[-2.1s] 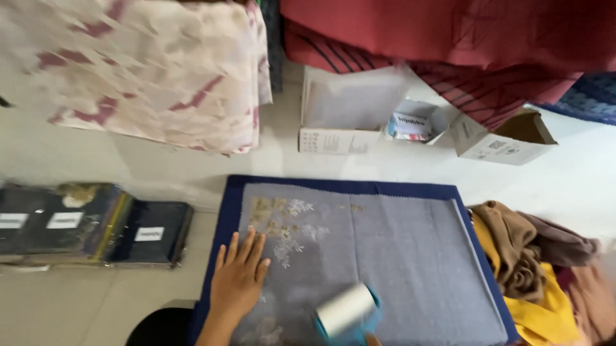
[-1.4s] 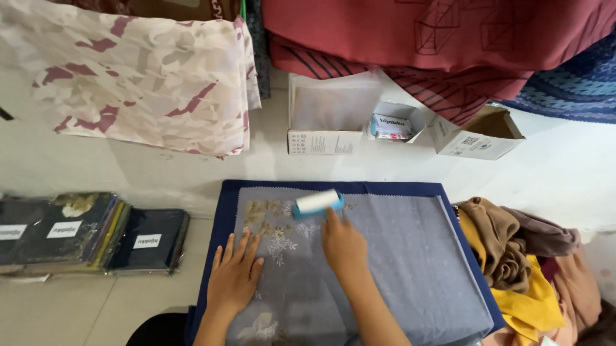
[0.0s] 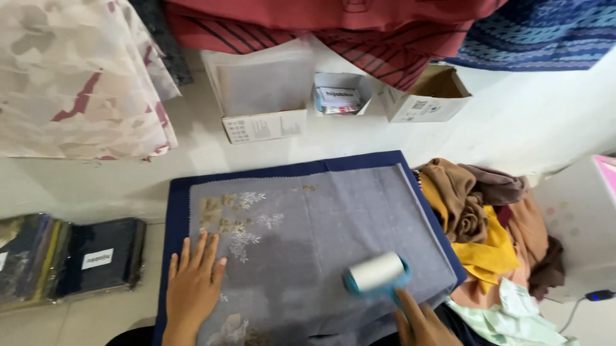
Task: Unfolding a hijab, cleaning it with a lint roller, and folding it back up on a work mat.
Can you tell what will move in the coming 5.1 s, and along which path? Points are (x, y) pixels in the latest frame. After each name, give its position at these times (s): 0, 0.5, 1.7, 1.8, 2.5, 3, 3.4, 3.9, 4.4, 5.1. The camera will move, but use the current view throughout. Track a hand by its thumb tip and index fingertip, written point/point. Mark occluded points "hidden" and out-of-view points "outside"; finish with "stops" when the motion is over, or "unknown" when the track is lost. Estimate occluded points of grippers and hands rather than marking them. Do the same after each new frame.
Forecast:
teal lint roller with white roll: (380, 280) (341, 186) (428, 281) (437, 292) (401, 163) (454, 79) (451, 94) (454, 99) stops
grey hijab with floral print: (313, 255) (313, 255) (313, 255) (313, 255) (313, 255) (313, 255) (313, 255) (313, 255) (291, 319) (309, 330)
right hand: (400, 316)/(401, 291) (348, 201)/(352, 190) (442, 318)/(447, 295) (452, 325)/(453, 295) (423, 171)/(420, 162) (477, 92)/(471, 79) (473, 96)/(469, 90) (457, 291)/(457, 294) (424, 280)/(417, 273) (427, 294)/(420, 288)

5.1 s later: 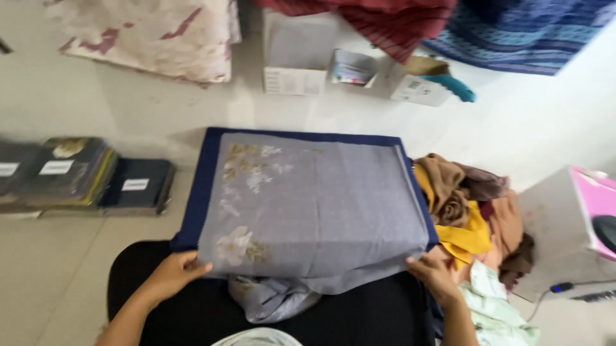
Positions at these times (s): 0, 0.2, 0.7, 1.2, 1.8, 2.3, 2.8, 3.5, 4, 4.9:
grey hijab with floral print: (316, 216) (325, 219) (327, 223) (326, 232) (320, 237) (326, 226) (310, 168) (311, 110) (320, 132) (294, 184)
left hand: (207, 269)/(206, 269) (209, 275)/(205, 278) (202, 266)/(206, 269) (201, 266)/(208, 260) (200, 286)/(206, 283) (172, 193)/(185, 188) (200, 114)/(197, 118) (229, 147)/(226, 140) (223, 148)/(208, 133) (220, 212)/(216, 228)
right hand: (413, 262)/(408, 259) (412, 271)/(409, 269) (434, 267)/(426, 263) (434, 269)/(423, 253) (425, 286)/(424, 282) (484, 201)/(470, 195) (437, 129)/(438, 134) (400, 153)/(406, 158) (415, 163)/(421, 152) (395, 220)/(394, 227)

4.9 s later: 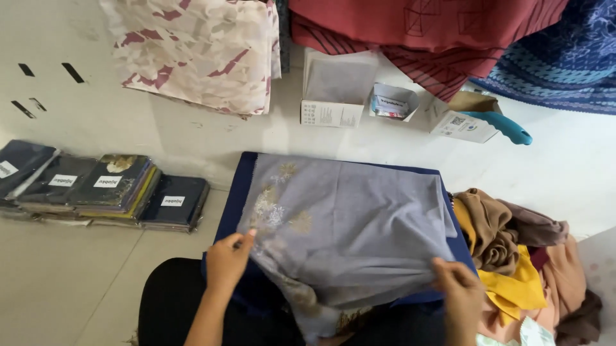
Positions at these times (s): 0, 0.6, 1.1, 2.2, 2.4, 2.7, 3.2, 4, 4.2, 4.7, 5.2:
left hand: (255, 235)/(249, 249) (249, 244)/(249, 238) (247, 244)/(247, 236) (239, 243)/(235, 234) (237, 244)/(234, 235) (235, 244)/(233, 237) (253, 234)/(251, 221) (307, 234)/(305, 208) (311, 230)/(310, 206) (313, 210)/(311, 190) (302, 195)/(296, 174)
right hand: (438, 263)/(436, 271) (437, 275)/(439, 271) (454, 267)/(444, 260) (478, 282)/(478, 278) (466, 281)/(474, 275) (464, 282)/(472, 276) (452, 267)/(459, 258) (398, 245)/(409, 219) (347, 236)/(351, 211) (366, 214)/(372, 193) (422, 195)/(431, 182)

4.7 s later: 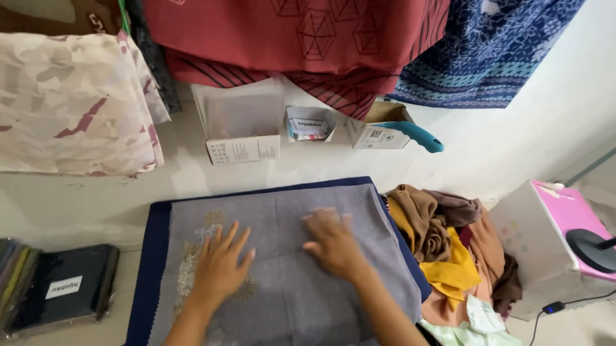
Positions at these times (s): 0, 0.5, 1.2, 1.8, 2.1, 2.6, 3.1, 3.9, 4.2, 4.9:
grey hijab with floral print: (284, 269) (290, 263) (293, 263) (288, 268) (281, 258) (285, 259) (288, 261) (283, 257) stops
left hand: (251, 254)/(244, 231) (235, 238)/(222, 215) (238, 235)/(224, 212) (372, 248)/(378, 233) (389, 242)/(389, 219) (396, 233)/(397, 219) (385, 248)/(382, 246) (386, 256)/(387, 241) (383, 242)/(383, 224) (368, 240)/(366, 223)
right hand: (309, 243)/(311, 217) (360, 203)/(366, 186) (429, 286)/(435, 280) (419, 313)/(416, 314) (422, 317)/(417, 320) (423, 313)/(420, 319) (422, 286)/(416, 289) (397, 235)/(403, 246) (397, 238)/(409, 251) (383, 225)/(391, 209)

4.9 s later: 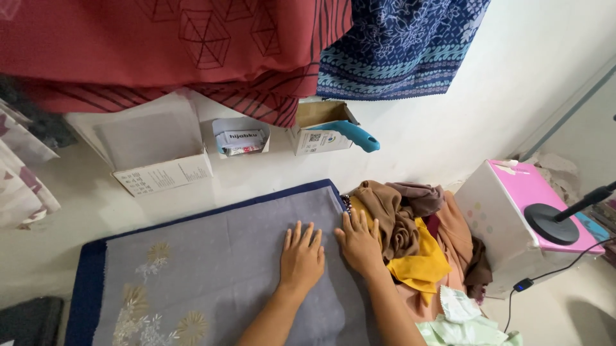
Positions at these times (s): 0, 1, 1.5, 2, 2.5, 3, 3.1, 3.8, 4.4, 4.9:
teal lint roller with white roll: (346, 130) (346, 130) (346, 130) (346, 130) (339, 134) (342, 173) (246, 293) (109, 336) (178, 301) (178, 288)
grey hijab with floral print: (234, 279) (232, 272) (237, 277) (245, 282) (245, 299) stops
left hand: (321, 249)/(317, 231) (325, 254)/(316, 228) (298, 241)/(292, 225) (227, 227)/(214, 214) (130, 308)/(123, 281) (110, 338)/(97, 319) (108, 343)/(97, 323) outside/(42, 344) (143, 329)/(120, 309) (147, 324)/(127, 304)
right hand: (336, 231)/(344, 212) (335, 209)/(342, 213) (302, 226)/(300, 209) (318, 211)/(326, 195) (350, 120)/(360, 114) (366, 223)/(380, 201) (304, 314)/(300, 291) (156, 345)/(146, 322) (208, 308)/(206, 285) (212, 304)/(204, 281)

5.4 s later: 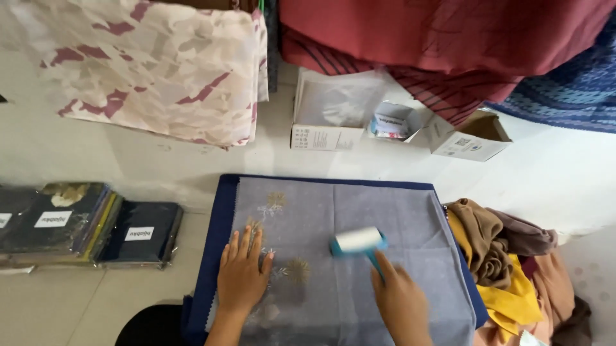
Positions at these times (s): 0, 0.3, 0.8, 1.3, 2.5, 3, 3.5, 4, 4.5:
teal lint roller with white roll: (362, 248) (335, 185) (383, 251) (440, 329) (433, 278) (416, 203) (459, 266) (437, 196) (489, 315)
right hand: (375, 275)/(379, 253) (344, 201)/(348, 187) unknown

